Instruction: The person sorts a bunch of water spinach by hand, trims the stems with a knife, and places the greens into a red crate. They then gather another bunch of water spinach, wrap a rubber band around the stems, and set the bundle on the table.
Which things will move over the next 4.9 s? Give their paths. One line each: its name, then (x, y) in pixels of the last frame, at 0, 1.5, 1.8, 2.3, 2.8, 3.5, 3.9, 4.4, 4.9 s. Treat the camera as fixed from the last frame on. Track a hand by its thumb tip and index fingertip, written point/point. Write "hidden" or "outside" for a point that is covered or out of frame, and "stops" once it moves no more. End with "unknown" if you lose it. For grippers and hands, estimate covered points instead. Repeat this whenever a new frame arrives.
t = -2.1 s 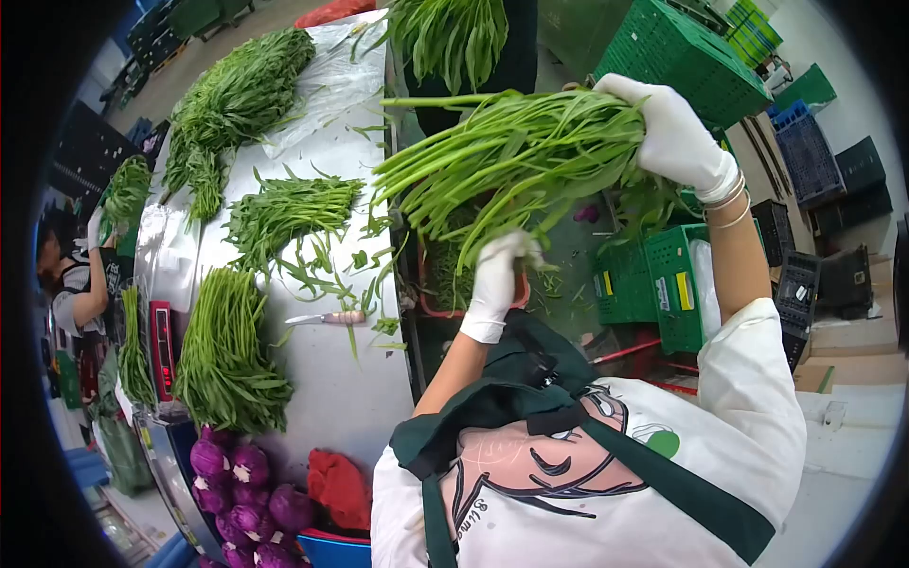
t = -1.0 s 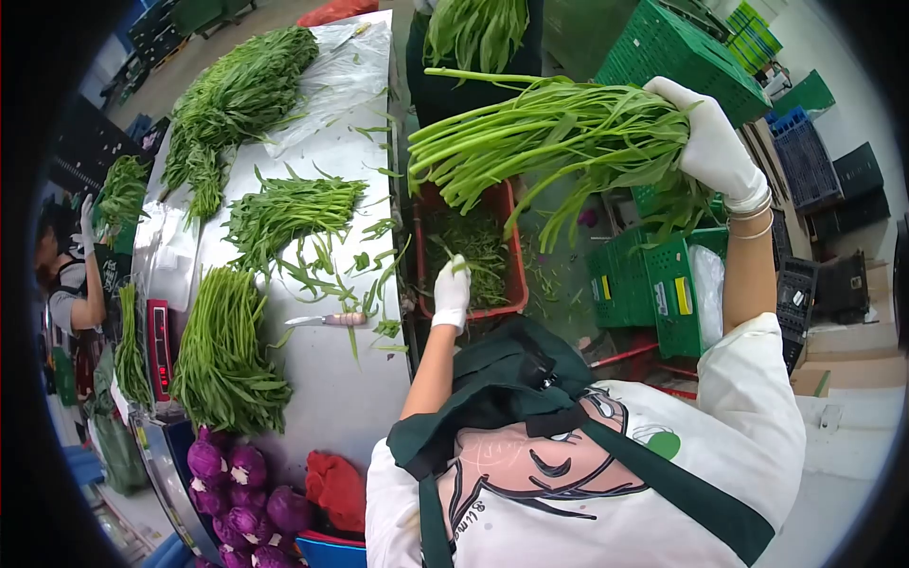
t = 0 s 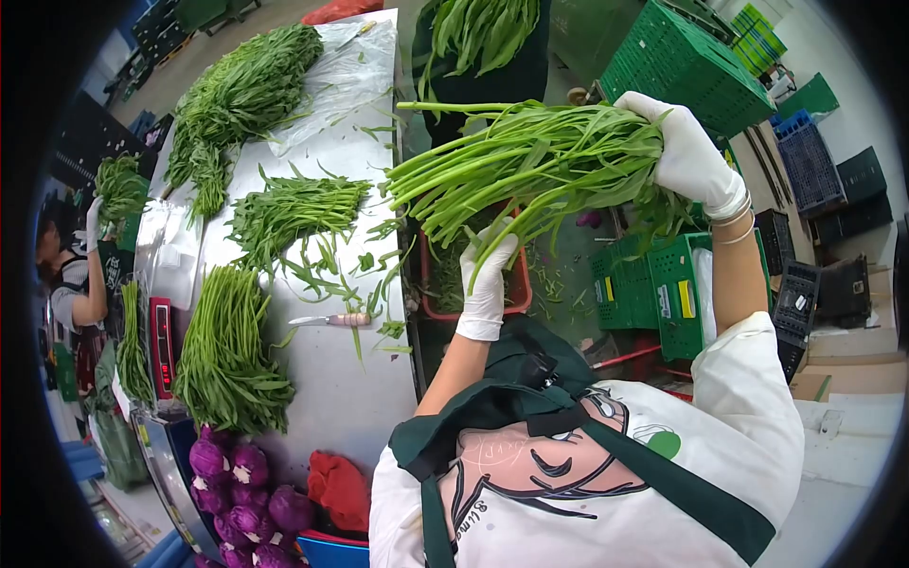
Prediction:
bunch of water spinach: (547, 160) (557, 214) (574, 192) (560, 198) (550, 227) (570, 191) (568, 211) (570, 232) (592, 216)
left hand: (509, 237)/(506, 222) (386, 212)/(408, 225) (445, 250)/(445, 248) (449, 251)/(462, 264) (455, 225)/(475, 202) (457, 263)/(440, 247) (503, 236)/(502, 218) (488, 238)/(485, 227) (431, 232)/(415, 211)
right hand: (629, 160)/(618, 124) (636, 197)/(619, 166) (657, 185)/(645, 148) (642, 190)/(627, 155) (634, 203)/(620, 166) (639, 177)/(628, 149) (630, 192)/(611, 168) (635, 210)/(619, 183) (657, 200)/(645, 172)

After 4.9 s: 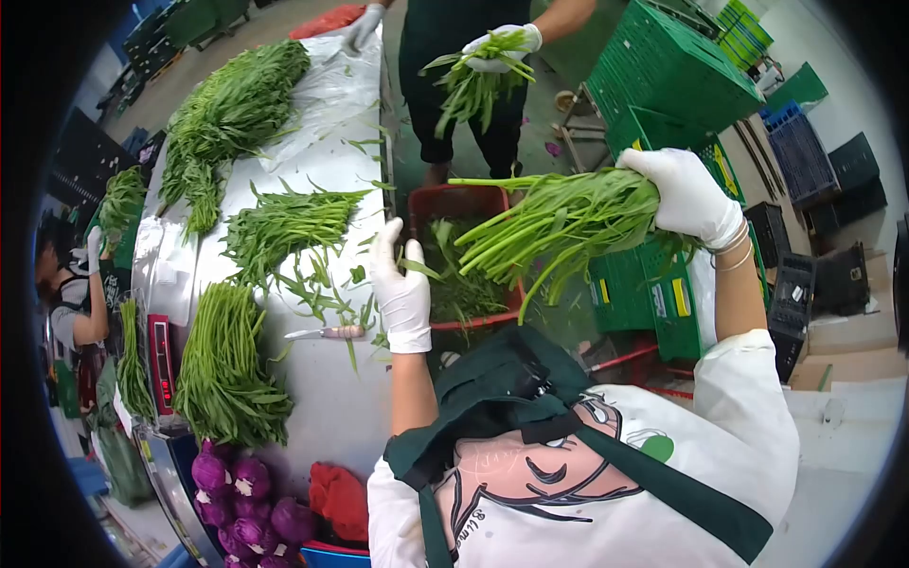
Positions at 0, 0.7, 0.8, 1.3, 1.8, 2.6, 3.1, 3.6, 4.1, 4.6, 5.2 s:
bunch of water spinach: (575, 220) (542, 236) (540, 235) (526, 231) (553, 196) (566, 198) (531, 258) (544, 228) (516, 223) (545, 237) (553, 243)
left hand: (417, 243)/(401, 224) (486, 274)/(482, 263) (471, 260)/(466, 252) (498, 268)/(485, 255) (453, 285)/(441, 278) (440, 282)/(452, 290) (446, 271)/(475, 227) (449, 288)/(446, 277) (421, 270)/(440, 277) (364, 277)/(378, 262) (475, 306)/(569, 284)
right hand: (640, 200)/(626, 173) (618, 213)/(603, 185) (613, 215)/(595, 188) (602, 205)/(582, 182) (637, 192)/(625, 153) (620, 187)/(608, 158) (604, 215)/(584, 189) (613, 199)/(594, 171) (605, 190)/(581, 164) (612, 205)/(589, 181) (605, 167)/(564, 147)

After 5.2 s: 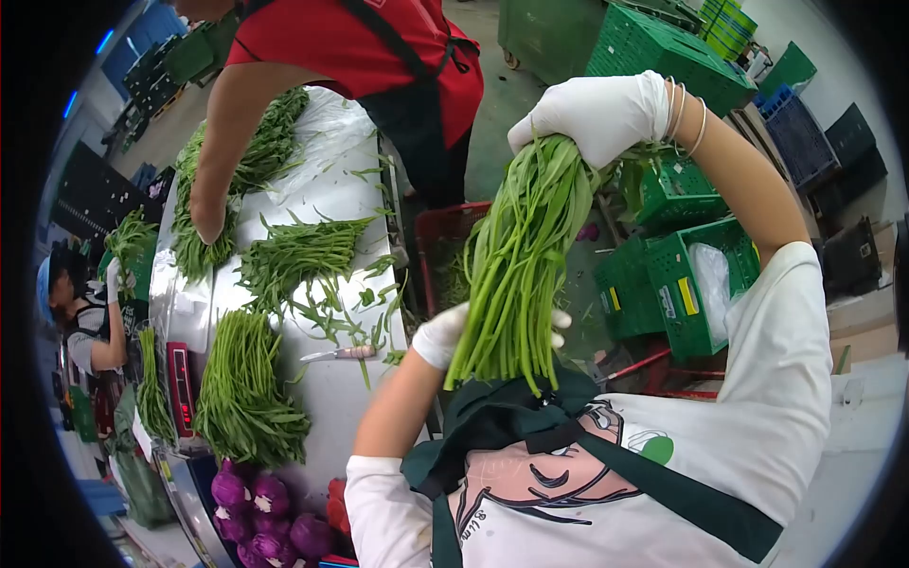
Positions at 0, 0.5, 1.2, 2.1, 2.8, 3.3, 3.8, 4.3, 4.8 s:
bunch of water spinach: (528, 248) (441, 204) (449, 248) (440, 242) (435, 263) (394, 211) (404, 243) (448, 211) (426, 185)
left hand: (457, 311)/(554, 287) (478, 278)/(480, 266) (460, 302)/(471, 294) (373, 245)/(385, 234) (353, 236)/(361, 223) (452, 281)/(453, 228) (439, 227)/(449, 201) (543, 310)/(524, 284) (404, 248)/(425, 231)
right hand: (572, 172)/(531, 159) (544, 146)/(493, 68) (531, 254)/(467, 205) (459, 129)/(435, 57) (478, 304)/(431, 264) (446, 251)/(417, 214) (466, 301)/(430, 177) (507, 195)/(466, 172) (494, 183)/(467, 154)

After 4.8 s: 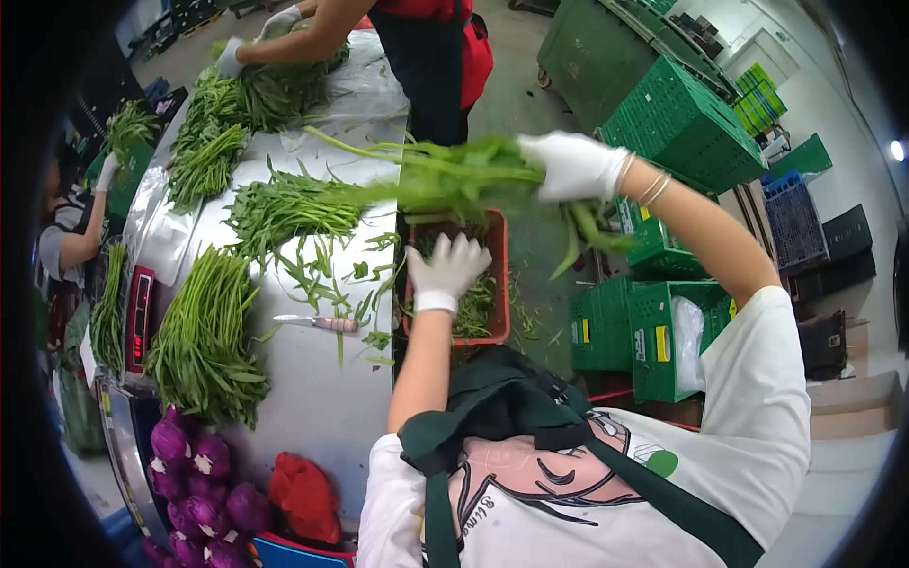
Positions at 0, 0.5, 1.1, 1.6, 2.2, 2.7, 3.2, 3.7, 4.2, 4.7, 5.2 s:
bunch of water spinach: (476, 173) (483, 136) (495, 156) (504, 135) (524, 103) (540, 133) (585, 146) (605, 183) (609, 171) (613, 205) (626, 220)
left hand: (419, 230)/(442, 219) (304, 210)/(342, 189) (466, 196)/(510, 191) (483, 233)/(490, 243) (458, 257)/(427, 227) (411, 201)/(438, 198) (472, 232)/(477, 214) (539, 261)/(525, 233) (508, 261)/(505, 257) (449, 238)/(440, 204) (477, 272)/(466, 282)
right hand: (544, 191)/(525, 156) (568, 136)/(531, 103) (550, 164)/(525, 141) (568, 134)/(540, 119) (590, 103)/(571, 92) (613, 130)/(567, 93) (656, 140)/(597, 90) (677, 180)/(628, 140) (684, 164)/(627, 115) (690, 194)/(652, 150) (695, 221)/(661, 176)

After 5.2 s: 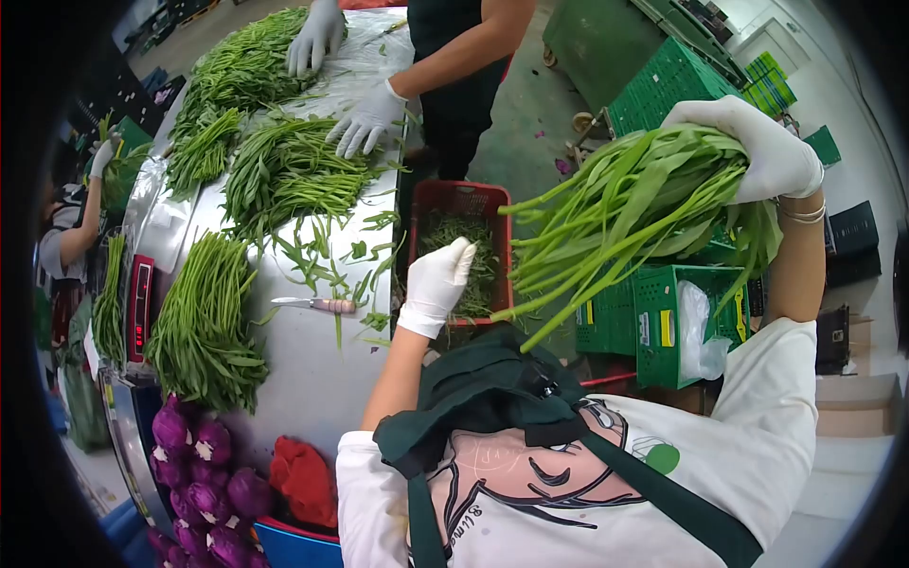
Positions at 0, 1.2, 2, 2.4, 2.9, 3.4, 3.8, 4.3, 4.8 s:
bunch of water spinach: (632, 199) (607, 192) (608, 198) (625, 177) (608, 199) (610, 180) (624, 207) (632, 217) (628, 228)
left hand: (475, 252)/(464, 262) (466, 257)/(460, 257) (511, 259)/(505, 255) (455, 267)/(450, 255) (511, 252)/(488, 219) (515, 243)/(515, 234) (420, 229)/(425, 222) (515, 255)/(523, 247) (494, 259)/(499, 272)
right hand: (707, 202)/(671, 152) (694, 186)/(664, 133) (677, 201)/(640, 147) (703, 183)/(667, 128) (683, 201)/(643, 144) (669, 180)/(640, 128) (694, 196)/(669, 140) (707, 214)/(674, 152) (702, 226)/(671, 164)

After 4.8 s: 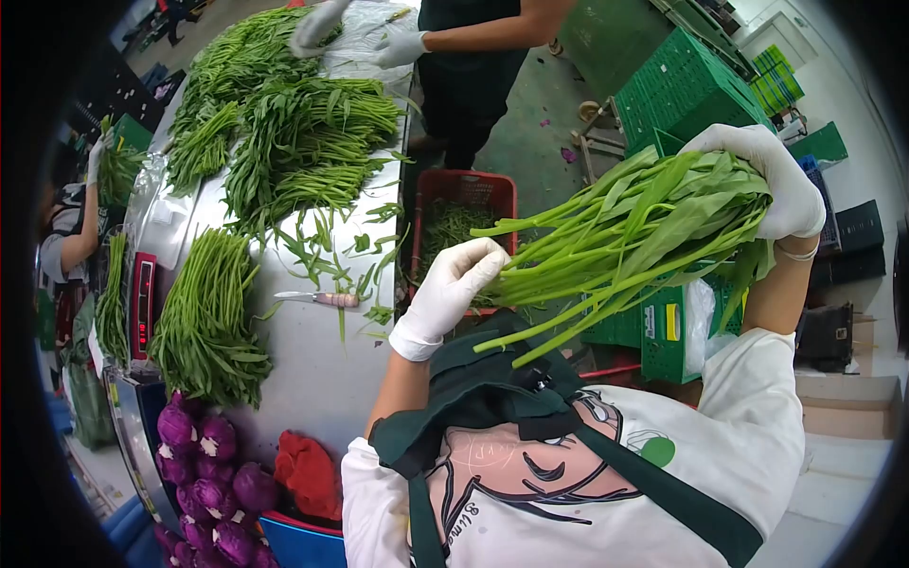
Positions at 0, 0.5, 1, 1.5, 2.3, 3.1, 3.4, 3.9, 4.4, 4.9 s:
bunch of water spinach: (639, 230) (633, 234) (641, 247) (644, 197) (574, 108) (573, 121) (572, 111) (596, 90) (550, 44) (555, 84)
left hand: (500, 257)/(504, 270) (491, 282)/(487, 272) (532, 284)/(535, 251) (483, 270)/(481, 260) (437, 245)/(429, 226) (470, 187)/(467, 177) (400, 192)/(390, 187) (445, 240)/(449, 225) (554, 257)/(558, 244) (375, 215)/(374, 214)
right hand: (716, 230)/(686, 164) (715, 240)/(683, 171) (717, 250)/(686, 182) (721, 195)/(692, 134) (645, 109)/(622, 98) (634, 137)/(611, 129) (643, 133)/(618, 116) (673, 106)/(645, 88) (666, 34)/(641, 42) (654, 75)/(641, 83)

